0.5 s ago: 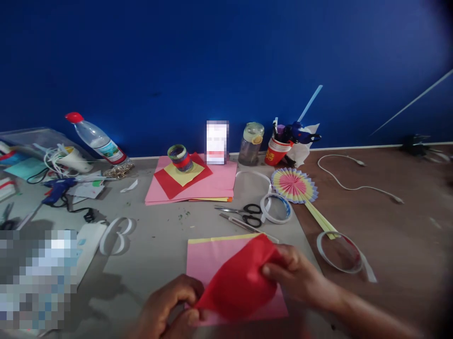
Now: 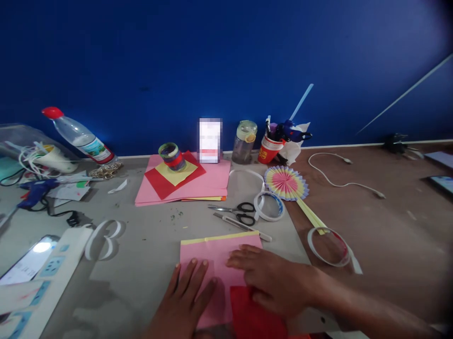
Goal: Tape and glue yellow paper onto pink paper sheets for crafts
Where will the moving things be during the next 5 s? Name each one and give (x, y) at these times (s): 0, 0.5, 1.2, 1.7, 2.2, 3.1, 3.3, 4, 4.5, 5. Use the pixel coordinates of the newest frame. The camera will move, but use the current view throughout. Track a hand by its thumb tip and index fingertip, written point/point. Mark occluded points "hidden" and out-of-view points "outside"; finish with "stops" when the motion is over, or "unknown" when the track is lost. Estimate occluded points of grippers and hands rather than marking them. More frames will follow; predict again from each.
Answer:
red paper sheet: (255, 315) (281, 297) (221, 295) (210, 300) (207, 293) (204, 292) (199, 292) (163, 251) (163, 238) (162, 227)
left hand: outside/(216, 280) (214, 327)/(217, 279) (204, 323)/(205, 287) (189, 309)/(197, 301) (188, 295)/(197, 286) (189, 292)/(194, 277) (178, 290)/(185, 279) (148, 248)/(149, 240) (150, 236)/(152, 229) (170, 254)/(173, 239)
right hand: (257, 299)/(241, 292) (292, 270)/(285, 284) (229, 271)/(207, 260) (218, 260)/(206, 245) (216, 253)/(207, 243) (212, 253)/(203, 241) (212, 251)/(205, 236) (249, 213)/(242, 205) (248, 217)/(244, 211) (248, 215)/(242, 210)

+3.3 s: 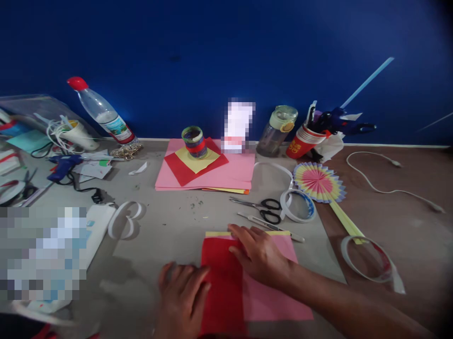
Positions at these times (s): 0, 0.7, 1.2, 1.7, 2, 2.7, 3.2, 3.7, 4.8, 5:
red paper sheet: (222, 286) (181, 237) (180, 225) (183, 214) (180, 219) stops
pink paper sheet with yellow edge: (255, 281) (255, 281) (255, 281) (255, 281) (255, 281) (264, 278) (264, 278) (258, 267) (258, 284) (250, 276)
black-handled scissors: (260, 207) (260, 207) (259, 207) (258, 206) (272, 207) (282, 211) (283, 210) (283, 211) (300, 205) (307, 206)
left hand: (197, 279)/(205, 269) (168, 233)/(167, 224) (169, 221)/(169, 213) (191, 243)/(194, 228) (212, 260)/(220, 248) (225, 231)/(229, 234) (227, 231)/(231, 236) (229, 231)/(235, 229) (224, 244)/(237, 250) (217, 236)/(224, 240)
right hand: (234, 245)/(227, 228) (277, 210)/(269, 201) (272, 213)/(268, 207) (273, 212)/(265, 205) (288, 216)/(279, 207) (290, 221)/(278, 209) (291, 221)/(280, 206) (295, 225)/(283, 209) (313, 225)/(285, 204) (316, 229)/(289, 203)

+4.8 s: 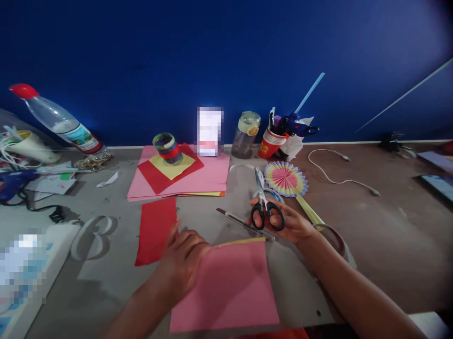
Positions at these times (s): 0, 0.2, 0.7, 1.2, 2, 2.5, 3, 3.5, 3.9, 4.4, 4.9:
pink paper sheet with yellow edge: (226, 283) (220, 277) (218, 268) (219, 264) (214, 261) (213, 265) (213, 262) stops
black-handled scissors: (264, 203) (271, 203) (260, 203) (260, 204) (253, 223) (257, 218) (248, 230) (243, 228) stops
left hand: (198, 250)/(211, 253) (192, 242)/(199, 245) (193, 234)/(198, 230) (193, 230)/(197, 227) (230, 237)/(237, 223) (237, 223)/(241, 228) (228, 212)/(228, 215) (225, 218)/(229, 217) (226, 217)/(230, 219) (229, 216)/(230, 217) (229, 215)/(229, 218)
right hand: (273, 220)/(253, 204) (277, 223)/(257, 202) (260, 216)/(252, 198) (258, 215)/(252, 200) (262, 232)/(244, 217) (261, 230)/(247, 213) (257, 241)/(244, 223) (254, 246)/(242, 226) (253, 244)/(242, 225) (254, 244)/(240, 227) (252, 245)/(238, 229)

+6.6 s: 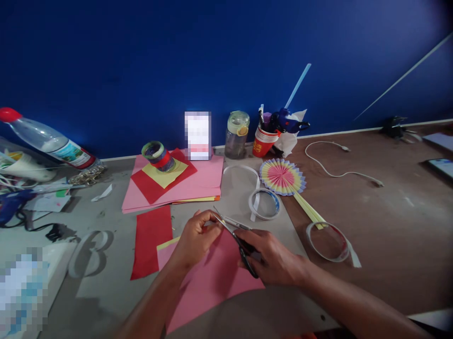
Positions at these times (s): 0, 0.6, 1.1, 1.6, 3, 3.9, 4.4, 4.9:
black-handled scissors: (239, 241) (237, 238) (238, 240) (238, 241) (248, 215) (249, 227) stops
left hand: (223, 225)/(223, 227) (223, 223)/(222, 227) (223, 224)/(222, 227) (223, 222)/(220, 228) (234, 243)/(240, 222) (226, 254)/(241, 235) (232, 255)/(240, 248) (234, 257)/(238, 252)
right hand: (249, 259)/(234, 247) (250, 255)/(234, 247) (246, 261)/(237, 254) (244, 258)/(235, 252) (259, 221)/(253, 206) (260, 227)/(258, 225) (268, 233)/(262, 228) (252, 236)/(250, 234)

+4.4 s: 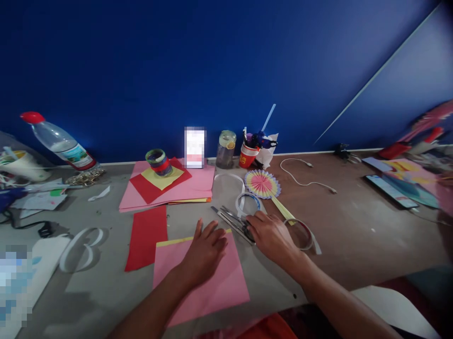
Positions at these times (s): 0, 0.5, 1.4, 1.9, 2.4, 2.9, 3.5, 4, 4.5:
pink paper sheet with yellow edge: (201, 275) (201, 275) (201, 275) (201, 275) (201, 275) (201, 275) (207, 279) (209, 274) (210, 270)
slim silver utility knife: (234, 227) (234, 227) (246, 205) (235, 210) (236, 209) (231, 207) (240, 213) stops
left hand: (221, 248)/(228, 242) (222, 249)/(226, 245) (222, 247)/(226, 244) (222, 247)/(226, 244) (224, 247)/(226, 244) (213, 260)/(221, 249) (202, 310)/(213, 272) (159, 284)/(157, 254) (158, 279)/(157, 251)
right hand: (251, 226)/(246, 224) (238, 229)/(236, 228) (248, 202)/(238, 217) (237, 219)/(227, 215) (244, 214)/(239, 205) (238, 223)/(231, 217) (225, 277)/(218, 260) (232, 284)/(214, 267) (227, 290)/(216, 265)

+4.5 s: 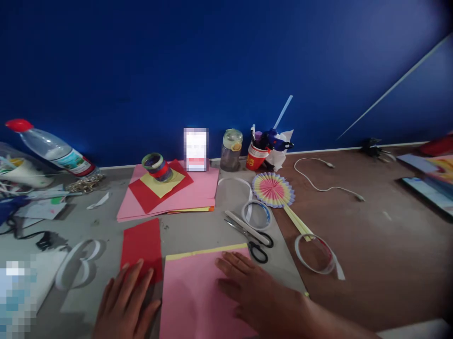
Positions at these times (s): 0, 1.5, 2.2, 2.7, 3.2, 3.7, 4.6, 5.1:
pink paper sheet with yellow edge: (210, 297) (213, 284) stops
thin white tape roll: (316, 253) (316, 253) (311, 251) (228, 254) (221, 259) (220, 259) (228, 251) (246, 265)
left hand: (155, 300)/(154, 269) (235, 313)/(244, 303) (249, 318)/(253, 306) (204, 258)/(209, 233) (215, 261)/(218, 262) (209, 256)/(213, 247) (205, 252)/(209, 255) (182, 275)/(188, 254)
right hand: (231, 320)/(218, 287) (249, 223)/(250, 227) (306, 264)/(302, 262) (245, 275)/(242, 279) (234, 246)/(232, 261) (235, 239)/(231, 253) (246, 239)/(242, 255) (267, 261)/(268, 281)

